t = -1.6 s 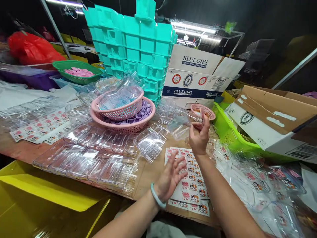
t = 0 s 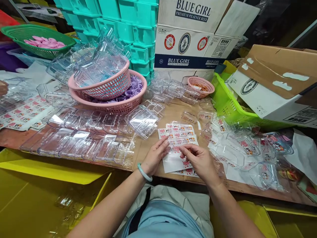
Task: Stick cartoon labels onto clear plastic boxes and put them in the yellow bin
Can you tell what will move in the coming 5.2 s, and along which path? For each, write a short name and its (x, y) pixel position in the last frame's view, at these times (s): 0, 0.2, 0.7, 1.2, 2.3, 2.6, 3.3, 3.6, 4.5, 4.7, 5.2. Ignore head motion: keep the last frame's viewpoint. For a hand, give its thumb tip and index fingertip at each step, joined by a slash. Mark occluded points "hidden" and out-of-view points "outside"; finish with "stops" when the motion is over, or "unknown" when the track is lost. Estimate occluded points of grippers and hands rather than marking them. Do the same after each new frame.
cartoon sticker: hidden hidden hidden hidden hidden hidden (170, 151) (170, 150) (192, 137) hidden hidden
left hand: (169, 141)/(170, 137) (169, 141)/(171, 137) (169, 140)/(170, 137) (175, 146)/(170, 137) (172, 153)/(167, 151) (170, 155)/(171, 159) (169, 156)/(166, 160) (169, 157)/(166, 160) (164, 156)/(164, 154) (170, 149)/(173, 150) (173, 147)/(173, 142)
right hand: (180, 147)/(179, 151) (179, 146)/(177, 150) (177, 146)/(177, 150) (184, 144)/(195, 134) (177, 147)/(174, 138) (169, 155)/(166, 150) (170, 151)/(168, 150) (169, 149)/(170, 153) (194, 139)/(191, 135) (175, 155)/(175, 143) (180, 129)/(184, 116)

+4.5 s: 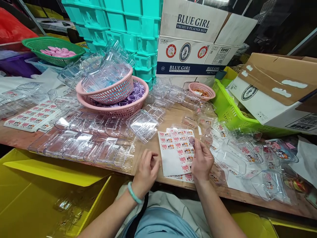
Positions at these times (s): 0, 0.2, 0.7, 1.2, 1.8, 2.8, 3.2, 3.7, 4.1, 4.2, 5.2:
clear plastic box: hidden hidden (180, 132) (181, 148) (180, 159) stops
cartoon sticker: (191, 141) hidden hidden hidden (181, 159) (181, 159) (182, 163) (184, 159) stops
left hand: (163, 160)/(163, 158) (169, 153)/(172, 154) (172, 151)/(172, 146) (175, 152)/(176, 143) (173, 153)/(175, 148) (177, 153)/(176, 148) stops
right hand: (193, 143)/(191, 139) (173, 159)/(174, 147) (180, 133)/(184, 121) (188, 151)/(187, 134) (184, 157)/(183, 161) (185, 160)/(182, 163) (186, 165)/(183, 166) (188, 158)/(186, 160) (186, 157)/(184, 160) stops

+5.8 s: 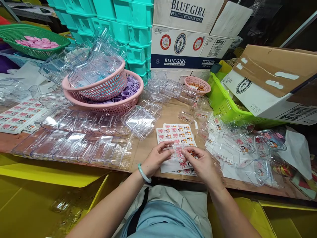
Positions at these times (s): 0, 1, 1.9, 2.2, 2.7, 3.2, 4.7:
clear plastic box: (179, 152) (179, 153) (179, 153) (178, 152) (180, 153) (204, 111) (202, 115)
left hand: (175, 150)/(175, 143) (175, 152)/(174, 144) (174, 152)/(174, 144) (177, 152)/(174, 145) (183, 159)/(180, 146) (166, 148)/(154, 134) (169, 153)/(171, 153)
right hand: (182, 150)/(181, 154) (184, 149)/(183, 153) (182, 150)/(181, 154) (181, 150)/(179, 153) (190, 156)/(190, 139) (201, 114)/(206, 104) (172, 142)/(170, 142)

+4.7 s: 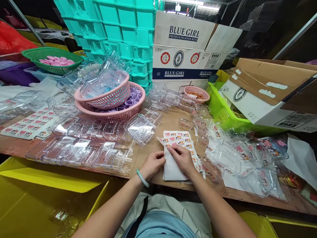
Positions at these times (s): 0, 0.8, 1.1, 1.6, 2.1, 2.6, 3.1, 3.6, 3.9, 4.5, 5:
clear plastic box: hidden hidden hidden (191, 98) (176, 128) (175, 142) (177, 151) (173, 155) stops
cartoon sticker: (168, 147) (180, 142) hidden hidden hidden hidden (182, 146) (176, 153) (171, 158) stops
left hand: (168, 160)/(170, 159) (177, 146)/(179, 145) (177, 146)/(177, 145) (175, 149)/(176, 149) (168, 126)/(167, 122) (160, 149)/(158, 141) (169, 155)/(169, 146) (164, 153)/(164, 147) (163, 151)/(166, 147) (163, 151)/(166, 147) (168, 155)/(166, 149)
right hand: (171, 148)/(169, 148) (185, 140)/(183, 141) (200, 102)/(209, 91) (191, 103)/(202, 86) (175, 139)/(176, 126) (179, 146)/(199, 124) (182, 151)/(194, 135) (182, 153)/(180, 152) (172, 157)/(173, 163) (170, 154)/(173, 162) (174, 155)/(177, 148)

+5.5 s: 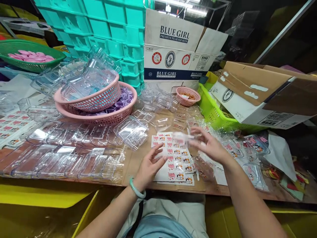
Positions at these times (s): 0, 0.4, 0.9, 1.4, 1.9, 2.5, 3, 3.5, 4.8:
clear plastic box: (181, 138) (206, 120) hidden hidden hidden hidden hidden hidden hidden
clear plastic box: (162, 123) (162, 123) (162, 123) (162, 123) (162, 123) (162, 123) (162, 123) (162, 123) (171, 152)
cartoon sticker sheet: (168, 158) (168, 158) (170, 162) (169, 164) (168, 170) (168, 171) (165, 171) (165, 168) (165, 168)
cartoon sticker: hidden hidden hidden hidden (161, 149) (161, 152) (168, 145) (165, 148) hidden
left hand: (165, 158)/(163, 146) (158, 156)/(149, 140) (160, 152)/(156, 147) (160, 151)/(159, 151) (161, 152)/(162, 154) (162, 152)/(160, 153) (155, 152)/(154, 154) (162, 147)/(164, 149) (169, 165)/(164, 150)
right hand: (191, 140)/(192, 128) (202, 117)/(209, 111) (161, 158)/(162, 142) (159, 154)/(158, 145) (160, 155)/(159, 145) (162, 153)/(158, 151) (173, 141)/(170, 142) (167, 153)/(167, 142) (183, 145)/(182, 133)

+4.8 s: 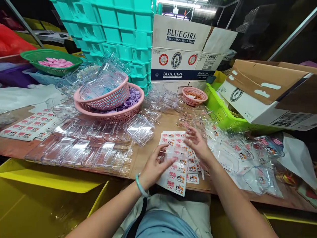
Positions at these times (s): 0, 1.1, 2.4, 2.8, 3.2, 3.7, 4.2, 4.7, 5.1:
clear plastic box: (176, 149) (170, 156) (169, 152) (168, 152) (169, 152) (169, 151) (179, 157) (172, 121) (172, 125)
cartoon sticker sheet: (171, 166) (171, 166) (171, 166) (171, 166) (171, 166) (171, 166) (171, 166) (170, 159) (170, 177)
cartoon sticker: hidden (169, 156) (178, 153) (168, 153) (169, 153) (170, 154) (177, 164) hidden hidden
left hand: (173, 161)/(169, 147) (162, 151)/(164, 146) (162, 150)/(163, 145) (162, 151)/(164, 146) (163, 151)/(165, 145) (168, 152)/(166, 146) (173, 163)/(171, 149) (163, 151)/(157, 137) (169, 156)/(171, 147)
right hand: (188, 142)/(187, 131) (173, 154)/(173, 157) (179, 156)/(179, 158) (170, 152)/(173, 156) (170, 151)/(173, 156) (171, 151)/(173, 154) (187, 159)/(183, 143) (172, 126)/(174, 116) (165, 152)/(164, 141)

